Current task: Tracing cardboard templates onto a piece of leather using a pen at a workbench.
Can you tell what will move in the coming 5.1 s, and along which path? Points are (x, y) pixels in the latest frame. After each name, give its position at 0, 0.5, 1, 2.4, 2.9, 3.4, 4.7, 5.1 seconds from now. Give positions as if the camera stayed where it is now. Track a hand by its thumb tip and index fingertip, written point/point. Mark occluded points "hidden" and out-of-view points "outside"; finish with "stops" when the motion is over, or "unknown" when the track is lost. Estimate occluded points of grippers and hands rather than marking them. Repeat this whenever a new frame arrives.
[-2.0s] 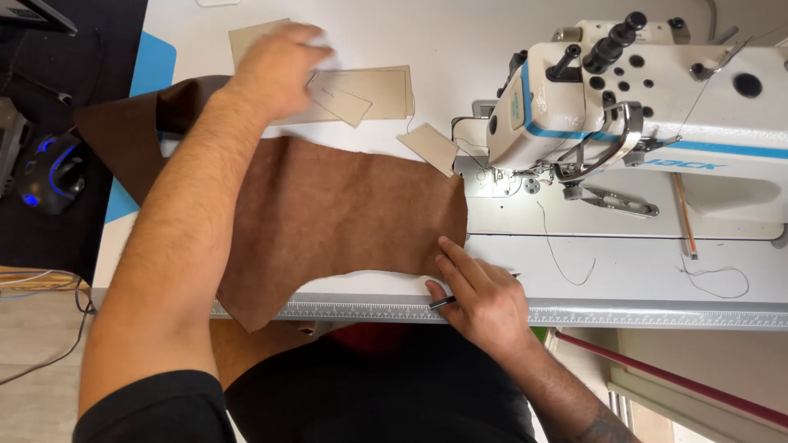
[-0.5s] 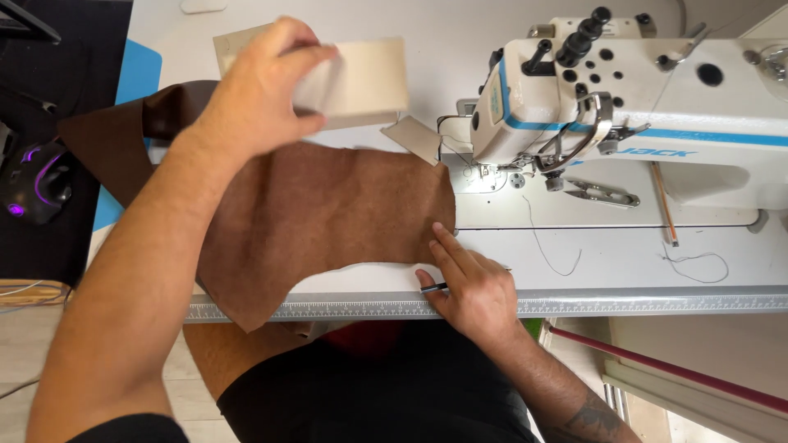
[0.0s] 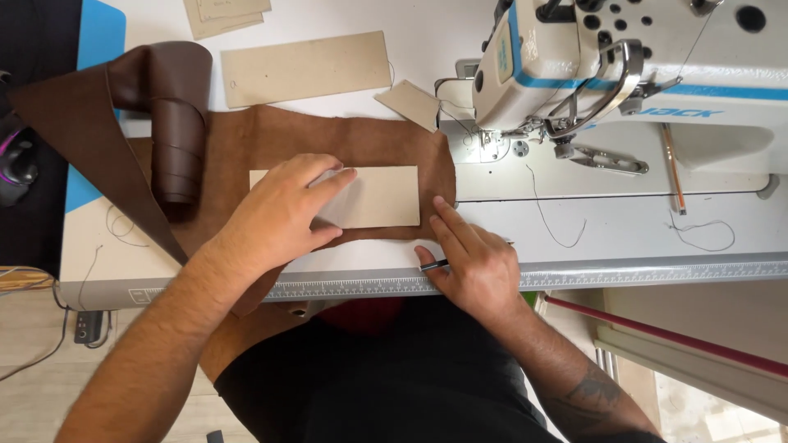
long rectangular cardboard template with handwriting: (345, 197) (346, 205) (344, 208) (334, 216) stops
black pen: (449, 261) (443, 265) (444, 264) (440, 220) (442, 221) (445, 218) (471, 178) (473, 179)
left hand: (334, 228)/(351, 175) (345, 234)/(354, 184) (356, 242)/(371, 212) (412, 249)/(394, 204) (413, 249)/(395, 199) (413, 251)/(397, 213) (430, 253)/(408, 202) (423, 255)/(404, 200)
right hand: (419, 242)/(433, 219) (416, 246)/(416, 224) (415, 247)/(422, 226) (427, 217)/(425, 201) (427, 217)/(428, 203) (433, 219)/(427, 198) (453, 169)/(458, 179) (453, 171)/(461, 180)

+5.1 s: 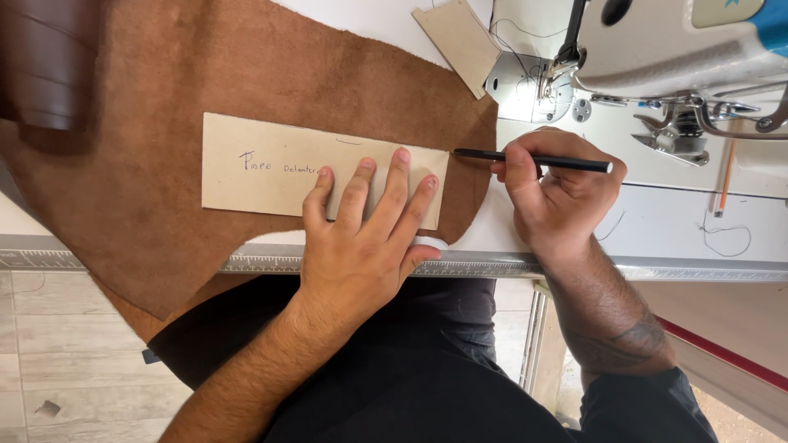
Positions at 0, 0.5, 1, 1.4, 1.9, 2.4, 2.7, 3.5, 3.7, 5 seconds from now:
black pen: (532, 160) (532, 158) (444, 151) (470, 152) (374, 142) (276, 120) (297, 122) (249, 78) (205, 67) (180, 91)
left hand: (449, 256)/(430, 172) (448, 253)/(429, 174) (397, 221)/(404, 181) (376, 211)/(329, 174) (344, 205)/(293, 173) (330, 201)/(289, 176) (324, 199)/(290, 176) (311, 205)/(283, 176) (306, 211)/(283, 177) (304, 219)/(280, 179)
right hand: (510, 145)/(511, 155) (510, 144)/(512, 156) (418, 145)/(424, 150) (442, 145)/(450, 157) (344, 153)/(349, 147) (247, 130)/(255, 124) (267, 128)/(274, 126) (222, 80)/(225, 73) (174, 79)/(193, 98) (140, 103)/(184, 119)

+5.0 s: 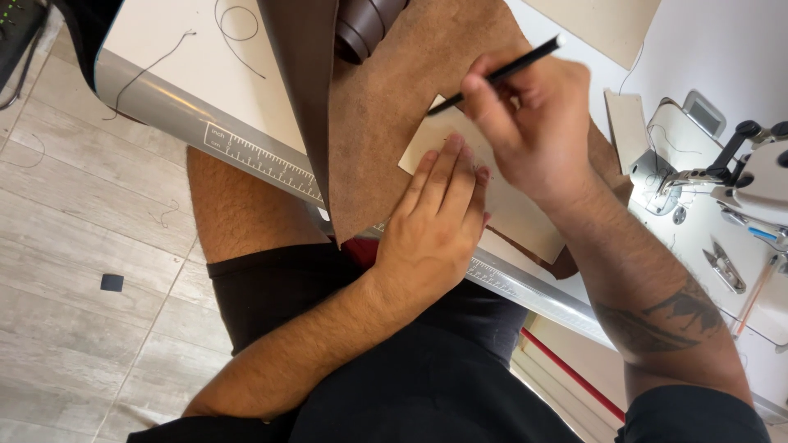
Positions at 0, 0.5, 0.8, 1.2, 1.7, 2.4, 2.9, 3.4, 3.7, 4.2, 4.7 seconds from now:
black pen: (494, 78) (473, 106) (479, 96) (462, 116) (748, 145) (576, 284) (548, 270) (516, 255) (468, 225) stops
left hand: (497, 211)/(483, 172) (493, 210)/(479, 168) (491, 207)/(481, 173) (491, 204)/(479, 170) (487, 195)/(494, 171) (449, 190)/(482, 175) (466, 185)/(448, 182) (470, 176)/(464, 166) (439, 170)/(458, 170) (438, 175)/(464, 155) (432, 172)/(465, 162)
right hand: (462, 72)/(467, 96) (441, 106)/(443, 127) (444, 100)/(447, 119) (432, 115)/(436, 129) (740, 131)/(715, 131) (555, 274)/(560, 273) (528, 267)/(530, 260) (495, 252)/(498, 245) (452, 225)/(452, 217) stops

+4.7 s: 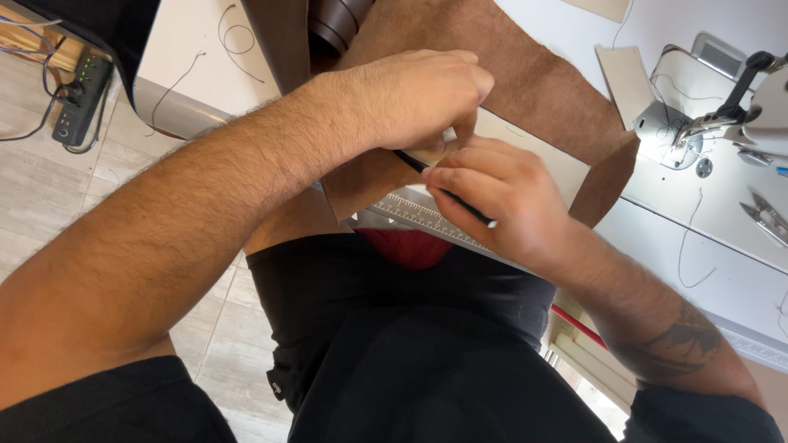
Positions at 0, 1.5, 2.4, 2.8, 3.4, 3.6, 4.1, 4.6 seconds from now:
black pen: (446, 188) (538, 211) (592, 233) (621, 243) (633, 247) (632, 246) (659, 250) (645, 242)
left hand: (425, 150)/(456, 137) (493, 181)/(484, 171) (500, 180)/(488, 193) (515, 192)/(507, 203) (535, 201)/(545, 212) (519, 212)/(531, 216) (500, 178)/(520, 206) (539, 209)/(547, 215)
right hand: (428, 189)/(430, 183) (512, 206)/(515, 206) (570, 229)/(572, 227) (594, 236)/(595, 240) (604, 240)/(610, 241) (607, 237)/(609, 240) (629, 237)/(631, 245) (617, 231)/(621, 242)

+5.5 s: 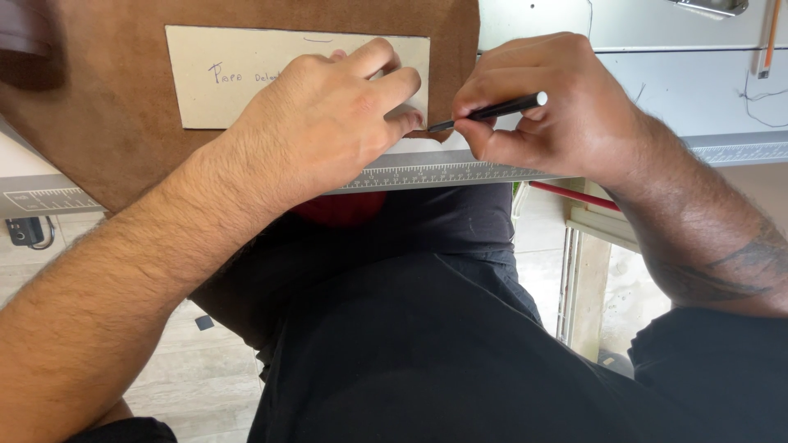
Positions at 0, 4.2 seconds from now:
black pen: (486, 113) outside
right hand: (454, 114)/(463, 127) outside/(460, 6)

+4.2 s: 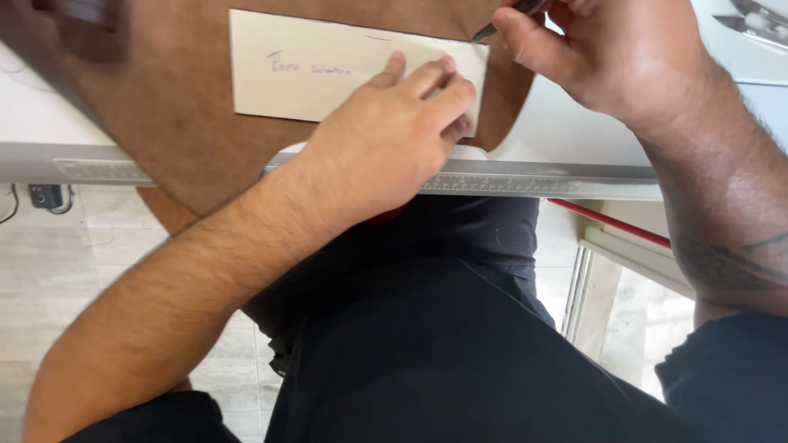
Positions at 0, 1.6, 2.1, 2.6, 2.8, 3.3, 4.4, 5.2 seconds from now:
long rectangular cardboard template with handwriting: (355, 71) hidden outside outside outside outside hidden hidden
small notched trapezoid cardboard template: hidden outside outside outside outside outside (455, 76) (469, 80)
black pen: (511, 16) (645, 145) (648, 140) (637, 151) (636, 151) (583, 121) (502, 195) (504, 192)
partly rolled brown leather piece: (203, 68) (203, 68) (203, 68) (203, 68) (203, 68) (203, 68) (234, 43) (239, 37)
right hand: (505, 14)/(528, 27) (619, 150)/(613, 130) (631, 144)/(623, 127) (620, 149)/(613, 136) (618, 152)/(611, 137) (545, 133)/(539, 115) (480, 203)/(477, 201) (492, 201)/(485, 194)

